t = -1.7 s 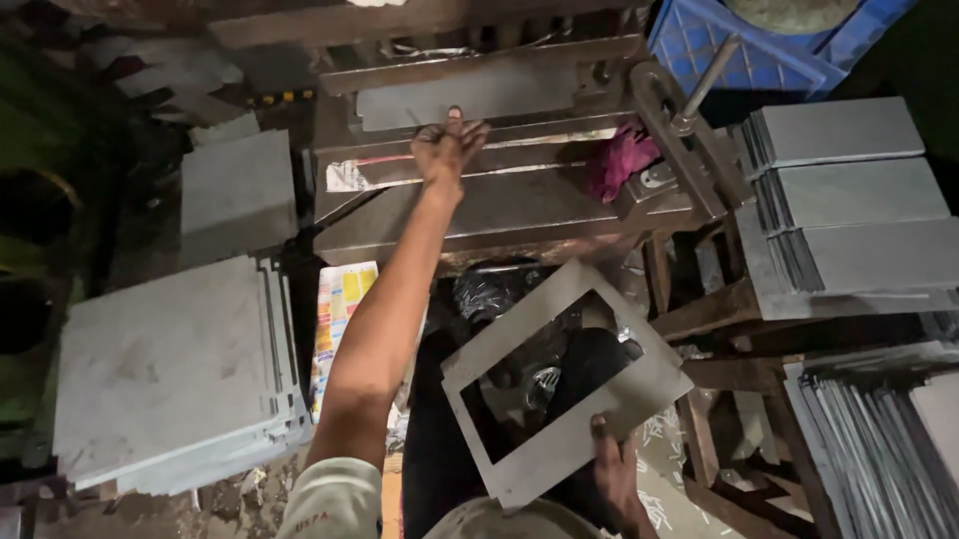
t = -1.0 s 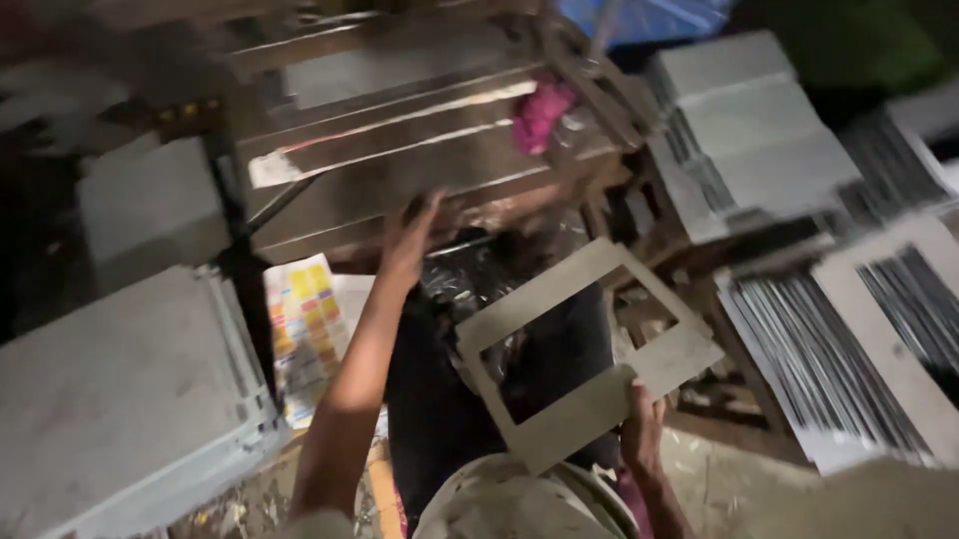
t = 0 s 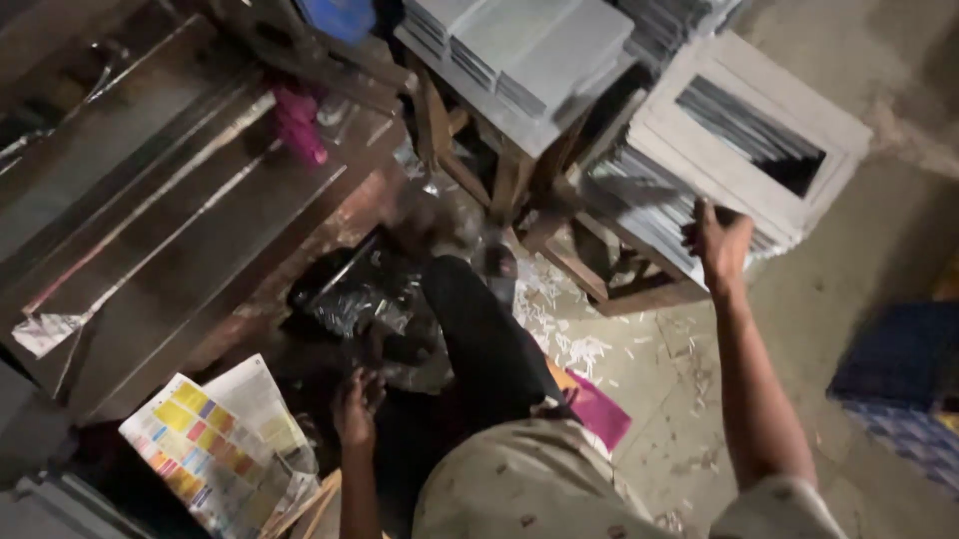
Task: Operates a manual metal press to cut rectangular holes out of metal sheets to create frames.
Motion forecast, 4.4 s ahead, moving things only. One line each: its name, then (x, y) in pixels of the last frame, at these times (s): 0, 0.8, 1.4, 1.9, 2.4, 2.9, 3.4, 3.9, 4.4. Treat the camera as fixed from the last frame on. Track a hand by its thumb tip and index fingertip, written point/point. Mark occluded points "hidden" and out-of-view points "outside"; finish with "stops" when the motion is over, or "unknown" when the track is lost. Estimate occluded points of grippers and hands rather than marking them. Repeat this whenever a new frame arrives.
grey metal sheet: (90, 165) (90, 165) (90, 165) (90, 165) (136, 146) (234, 211) (403, 295) (401, 312) (420, 313)
grey metal sheet: hidden hidden hidden outside outside (123, 439) (156, 211) (119, 165) (124, 121)
right hand: (710, 194)/(718, 203) (573, 224)/(591, 193) (430, 332)/(431, 296) (301, 253)/(301, 251) (147, 122)/(163, 174) (340, 268)/(330, 239) (488, 322)/(472, 303) (470, 318)/(470, 322) (490, 323)/(486, 325)

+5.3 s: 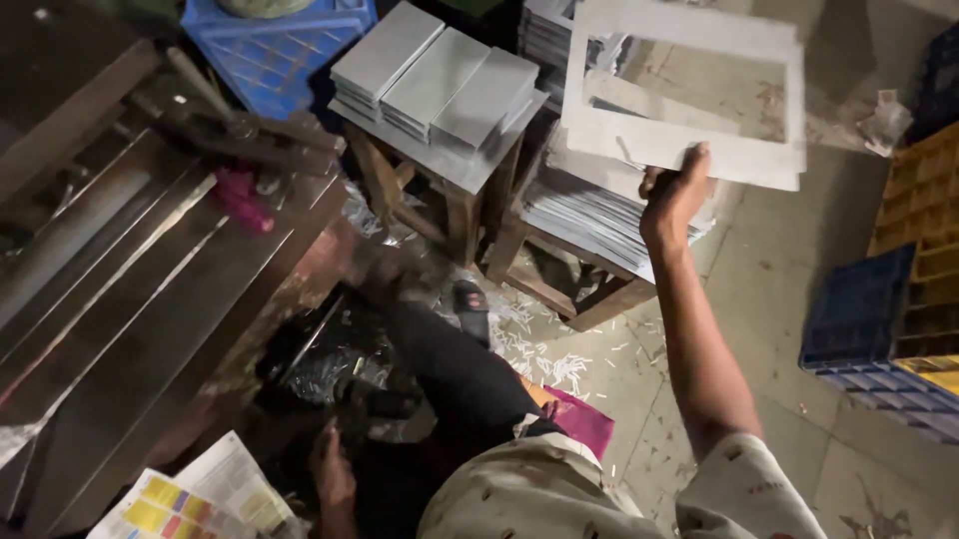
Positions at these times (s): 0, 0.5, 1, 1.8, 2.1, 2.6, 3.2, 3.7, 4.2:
grey metal sheet: (685, 90) (642, 154) (631, 153) hidden hidden hidden hidden hidden (574, 172)
grey metal sheet: (67, 240) (67, 240) (67, 240) (67, 240) (67, 240) (67, 240) (84, 274) (339, 341) (374, 369)
grey metal sheet: hidden hidden hidden outside outside outside outside (160, 312) (111, 269)
right hand: (700, 152)/(670, 164) (603, 171)/(640, 142) (577, 210)/(606, 166) (338, 414)/(330, 393) (355, 413)/(346, 396) (170, 297)/(185, 323) (161, 289)/(149, 276) (396, 338)/(397, 334) (432, 367)/(436, 361)

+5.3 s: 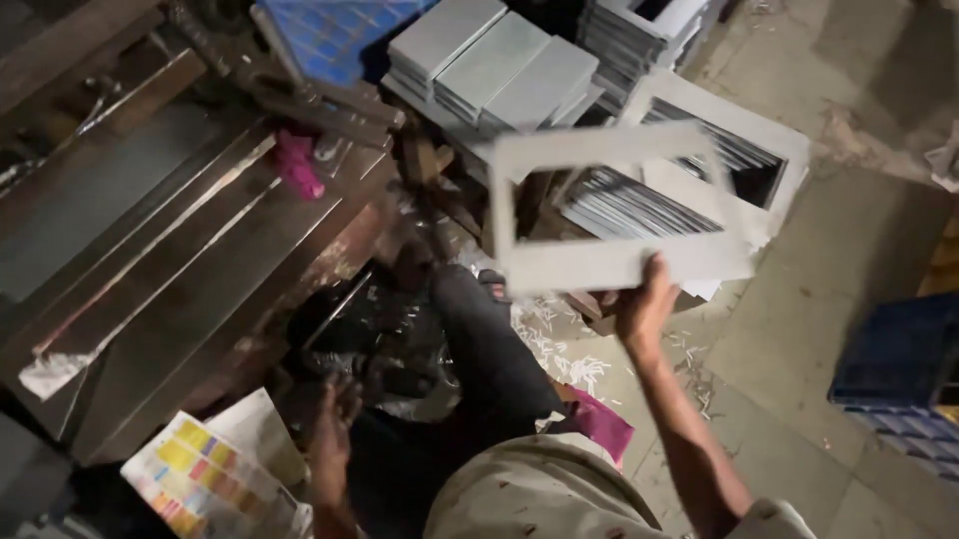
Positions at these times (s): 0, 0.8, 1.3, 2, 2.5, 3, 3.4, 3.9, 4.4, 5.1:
grey metal sheet: (617, 207) (721, 134) (743, 132) (503, 184) stops
grey metal sheet: (90, 202) (90, 202) (90, 202) (90, 202) (90, 202) (90, 202) (123, 203) (296, 243) (405, 340) (440, 355)
grey metal sheet: outside outside outside outside outside outside outside (76, 463) (104, 240) (91, 218)
left hand: (327, 386)/(335, 374) (347, 388)/(353, 378) (352, 383)/(357, 376) outside outside outside outside (140, 533)/(179, 499) (147, 277)/(143, 272) (190, 237)/(198, 238)
right hand: (666, 257)/(645, 257) (654, 167)/(697, 137) (646, 192)/(687, 152) (388, 390)/(375, 372) (363, 412)/(357, 400) (210, 307)/(219, 318) (137, 185)/(150, 224) (375, 311)/(364, 285) (462, 346)/(459, 330) (490, 341)/(488, 336)

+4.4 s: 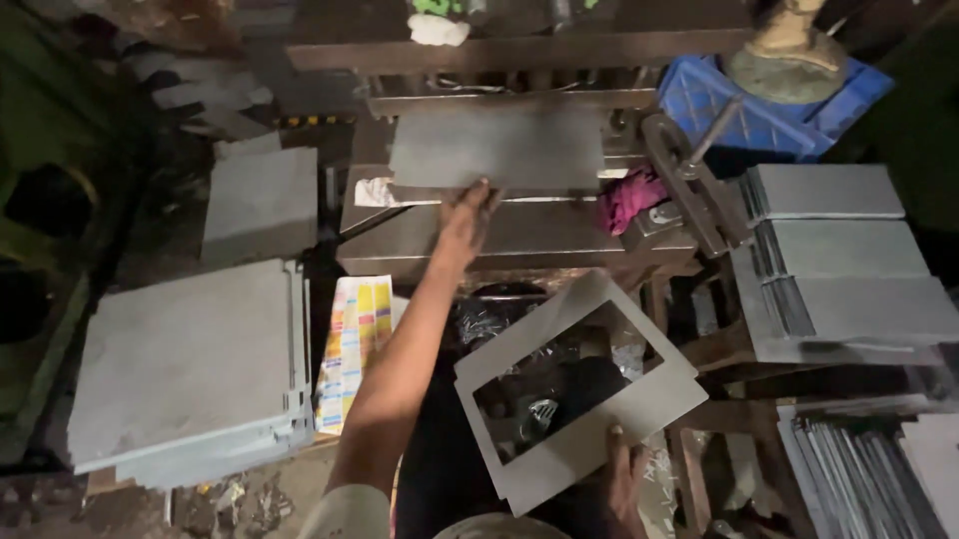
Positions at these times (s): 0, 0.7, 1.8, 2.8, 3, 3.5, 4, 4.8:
grey metal sheet: (577, 389) (573, 419) outside stops
grey metal sheet: (498, 147) (503, 127) (503, 127) (503, 127) (503, 127) (528, 147) (576, 344) (567, 400)
grey metal sheet: (183, 362) (183, 362) (183, 362) (180, 376) (186, 404) (226, 376) (474, 217) (509, 116)
left hand: (482, 182)/(480, 176) (535, 186)/(533, 188) (464, 389)/(472, 376) (284, 465)/(206, 390) (216, 487)/(180, 444) (145, 469)/(174, 470) (435, 279)/(432, 266) (504, 133)/(505, 145)
right hand: (609, 441)/(616, 426) (626, 458)/(622, 450) (790, 483)/(769, 479) (511, 300)/(520, 301) (521, 190)/(501, 219) (534, 189)/(538, 174) (603, 379)/(602, 368) (603, 429)/(610, 423)

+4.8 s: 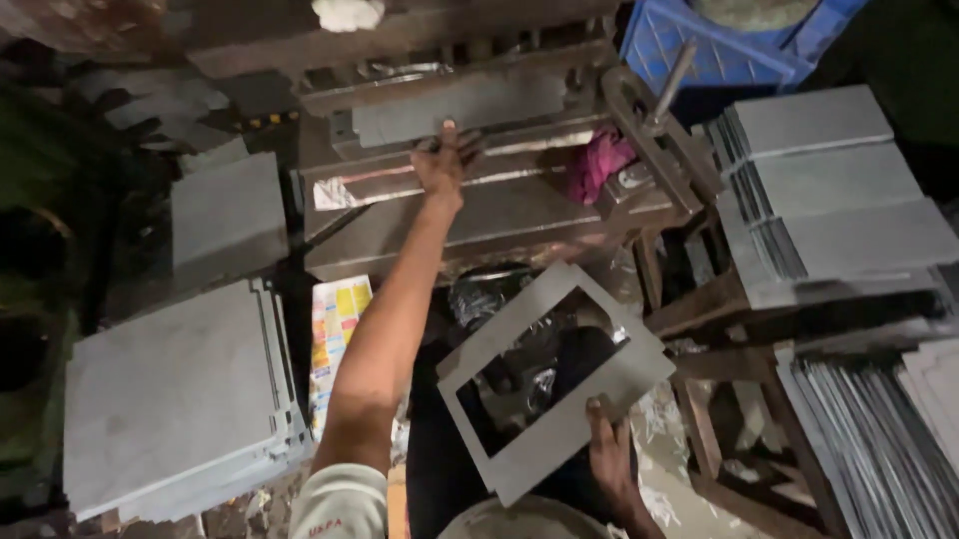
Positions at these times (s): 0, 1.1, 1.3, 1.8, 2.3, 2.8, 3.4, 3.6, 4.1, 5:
grey metal sheet: (554, 382) outside stops
grey metal sheet: (457, 105) (452, 96) (452, 96) (452, 96) (452, 96) (452, 96) (473, 108) (472, 107) (589, 282) (556, 361)
grey metal sheet: (168, 397) (168, 397) (168, 397) (139, 415) (79, 392) (95, 374) (380, 417) (392, 400) (413, 254) (452, 101)
left hand: (450, 123)/(455, 135) (339, 361)/(342, 355) (226, 350)/(203, 345) (258, 428)/(160, 406) (154, 441)/(91, 427) (114, 452)/(96, 423) (238, 477)/(254, 473) (286, 458)/(291, 461) (350, 325)/(344, 335) (421, 119)/(430, 134)
right hand: (594, 406)/(604, 397) (875, 434)/(838, 446) (719, 391)/(689, 393) (504, 351)/(507, 342) (492, 330)/(499, 329) (511, 328)/(505, 320) (486, 99)/(458, 143) (482, 111)/(469, 135) (579, 329)/(575, 320) (593, 405)/(592, 399)

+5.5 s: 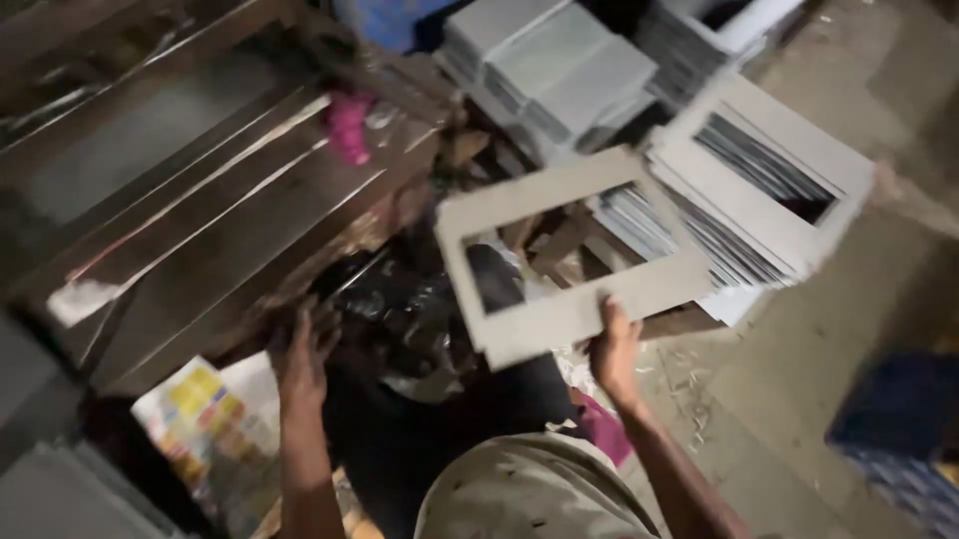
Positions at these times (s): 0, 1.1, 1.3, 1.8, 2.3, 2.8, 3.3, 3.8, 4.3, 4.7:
grey metal sheet: (572, 255) hidden hidden hidden hidden hidden (652, 198) stops
grey metal sheet: (135, 165) (135, 165) (135, 165) (135, 165) (179, 133) (350, 205) (432, 309) (441, 321) (488, 310) (693, 196)
grey metal sheet: (67, 502) outside outside outside outside (138, 392) (161, 189) (135, 155) (166, 145) (166, 145)
left hand: (303, 316)/(304, 302) outside outside outside outside (167, 471)/(190, 440) (202, 220)/(204, 215) (164, 158)/(188, 166) (287, 201)/(282, 205) (336, 351)/(340, 338)
right hand: (618, 301)/(602, 300) (472, 294)/(446, 305) (430, 328)/(426, 333) (329, 289)/(348, 278) (200, 108)/(204, 163) (413, 282)/(407, 255) (485, 344)/(486, 331) (493, 346)/(487, 336) (537, 333)/(532, 332) (715, 267)/(700, 264)

